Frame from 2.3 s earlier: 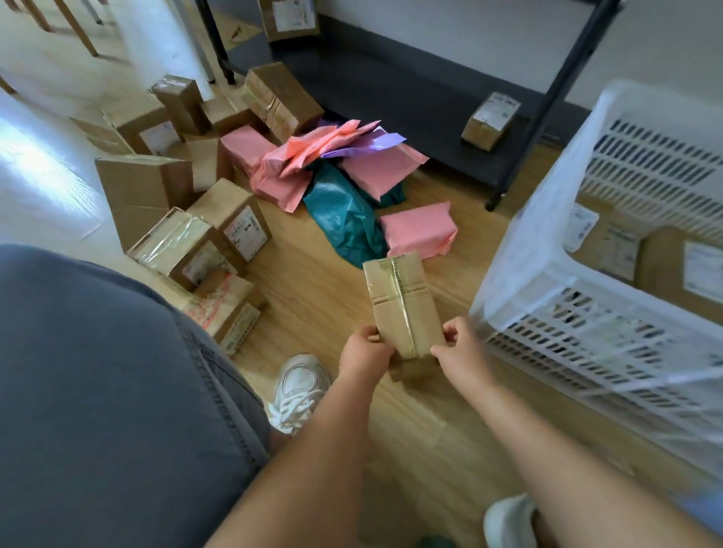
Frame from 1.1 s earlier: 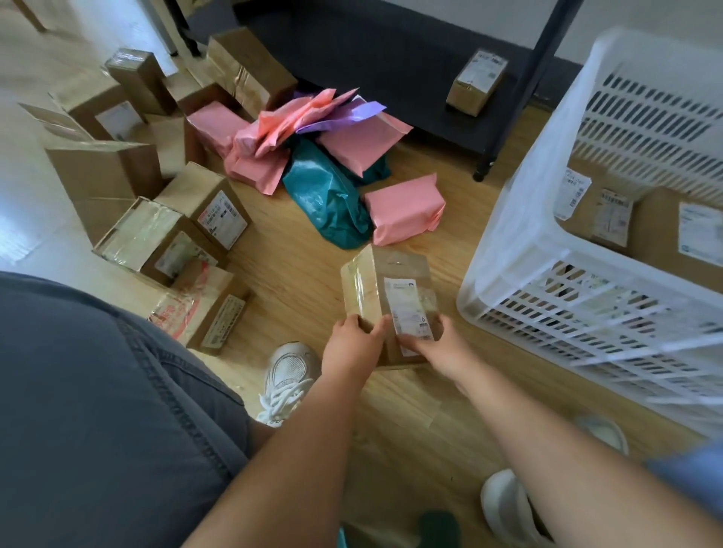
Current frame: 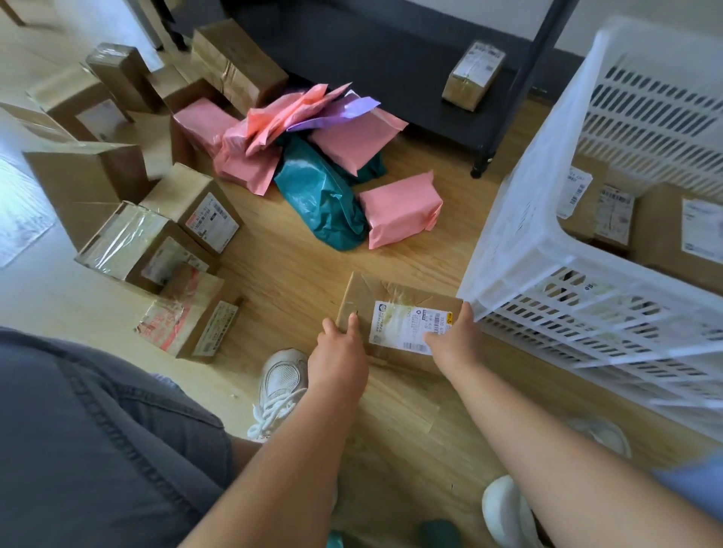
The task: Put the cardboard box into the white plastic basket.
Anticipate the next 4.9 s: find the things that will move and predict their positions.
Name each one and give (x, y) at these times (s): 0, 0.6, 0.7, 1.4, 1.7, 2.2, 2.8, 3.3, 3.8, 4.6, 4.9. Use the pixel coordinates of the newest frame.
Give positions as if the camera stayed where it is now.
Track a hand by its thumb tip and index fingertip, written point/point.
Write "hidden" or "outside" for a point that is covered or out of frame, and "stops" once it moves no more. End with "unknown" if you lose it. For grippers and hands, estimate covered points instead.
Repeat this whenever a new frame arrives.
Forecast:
cardboard box with yellow-marked label: (401, 324) (387, 307) (388, 303) (394, 312) (403, 313) (396, 230) outside outside outside outside outside
left hand: (354, 344)/(350, 309) (350, 363)/(360, 365) (362, 365)/(370, 370) (372, 320)/(351, 325) (388, 317)/(372, 330) (376, 234)/(348, 244) outside outside outside outside outside
right hand: (432, 334)/(465, 301) (410, 337)/(447, 314) (408, 337)/(441, 303) (416, 337)/(421, 339) (431, 332)/(428, 330) (430, 259)/(422, 249) outside outside outside outside outside

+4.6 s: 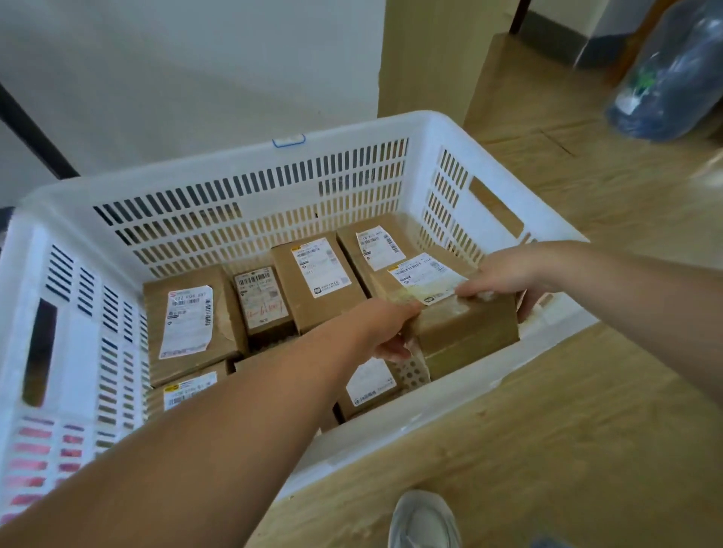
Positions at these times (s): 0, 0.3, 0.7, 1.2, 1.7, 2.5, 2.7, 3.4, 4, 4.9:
cardboard box with yellow-marked label: (444, 305) (446, 309) (444, 314) (446, 322) (447, 327) (445, 337) (445, 337) (443, 339) (444, 339) (408, 348)
left hand: (422, 307)/(414, 332) (433, 321)/(423, 332) (433, 328)/(415, 335) (430, 331)/(393, 277) (430, 341)/(396, 283) (428, 347)/(400, 289) (429, 348)/(401, 291) (426, 363)/(395, 296) (405, 354)/(399, 297) (162, 297)/(147, 236)
right hand: (454, 295)/(473, 298) (465, 311)/(479, 302) (471, 324)/(470, 317) (468, 326)/(472, 322) (464, 326)/(465, 326) (453, 332)/(476, 332) (452, 328)/(470, 313) (462, 358)/(426, 281) (461, 329)/(426, 284) (268, 233)/(247, 216)

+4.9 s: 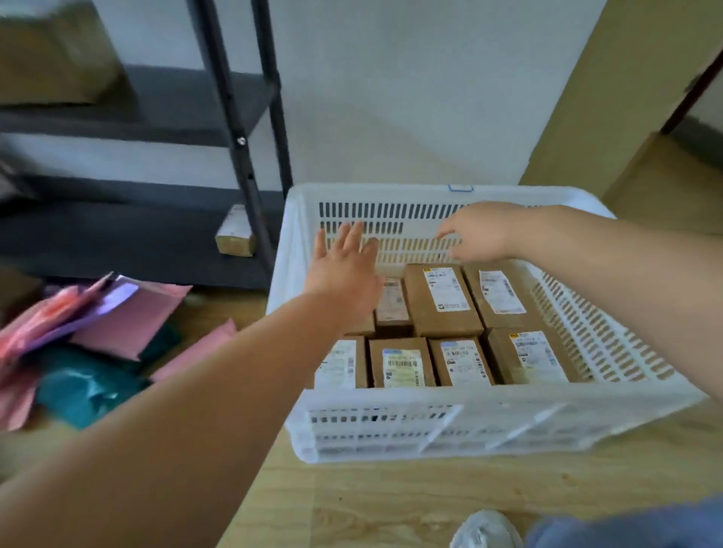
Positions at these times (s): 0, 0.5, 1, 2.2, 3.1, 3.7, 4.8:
small cardboard box with red-printed tape: hidden hidden outside outside outside (177, 187) (338, 187)
left hand: (373, 267)/(370, 226) (98, 364)/(73, 322) outside outside outside (140, 201)/(148, 172) (319, 206)/(295, 216)
right hand: (448, 244)/(429, 229) (175, 299)/(160, 254) (11, 375)/outside outside outside/(4, 358) (249, 116)/(279, 125) (371, 174)/(401, 187)

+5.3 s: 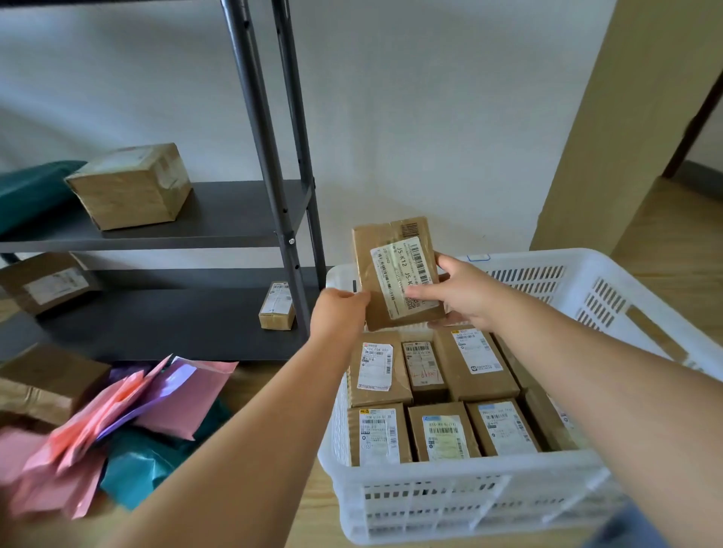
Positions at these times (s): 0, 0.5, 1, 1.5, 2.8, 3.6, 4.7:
small cardboard box with red-printed tape: (398, 272) (403, 292) (406, 323) (382, 332) (348, 344) stops
left hand: (364, 293)/(357, 298) (382, 296)/(354, 276) (380, 337)/(379, 338) (359, 339)/(347, 338) (135, 456)/(147, 437) outside outside
right hand: (404, 294)/(410, 262) (428, 303)/(427, 276) (427, 312)/(444, 305) (412, 340)/(404, 327) (223, 354)/(216, 352) outside outside

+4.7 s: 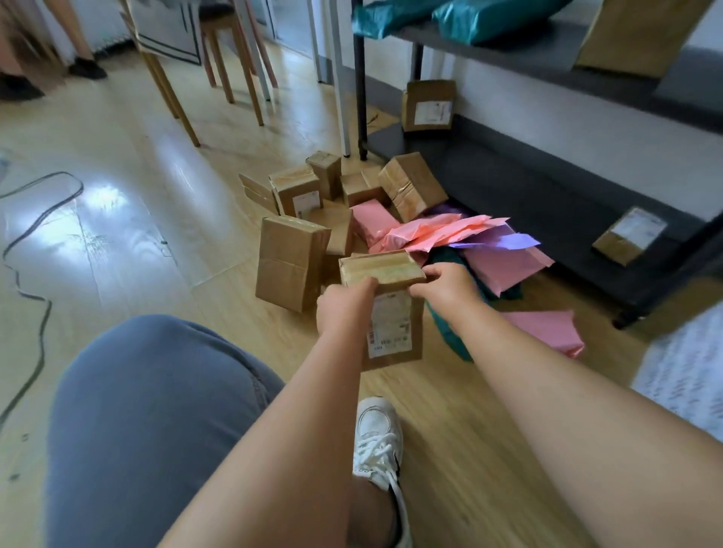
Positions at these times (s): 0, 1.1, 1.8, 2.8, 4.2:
cardboard box with shiny clear tape: (383, 308) outside outside outside outside
left hand: (374, 270)/(369, 290) outside outside outside outside
right hand: (411, 285)/(417, 271) outside outside outside outside

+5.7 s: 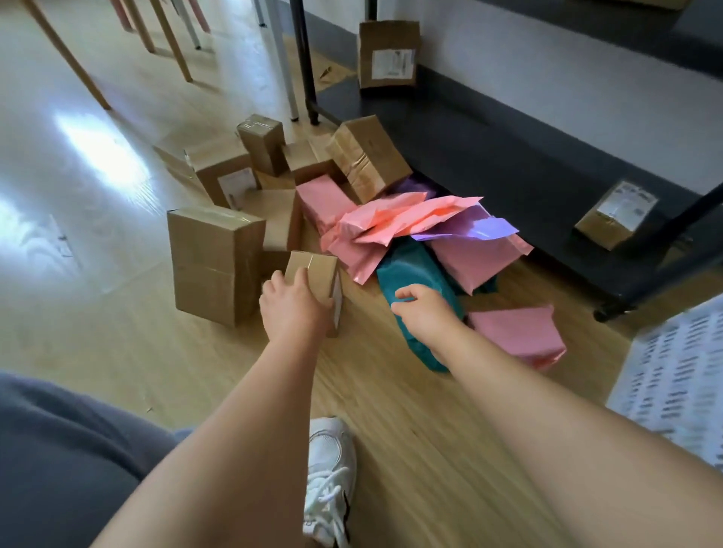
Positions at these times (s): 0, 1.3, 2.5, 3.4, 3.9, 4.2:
cardboard box with red-marked label: (314, 289) (595, 353) outside outside outside outside
left hand: (332, 295)/(299, 266) (515, 270)/(496, 261) outside outside stops
right hand: (395, 304)/(394, 293) (590, 319)/(586, 294) outside outside outside outside

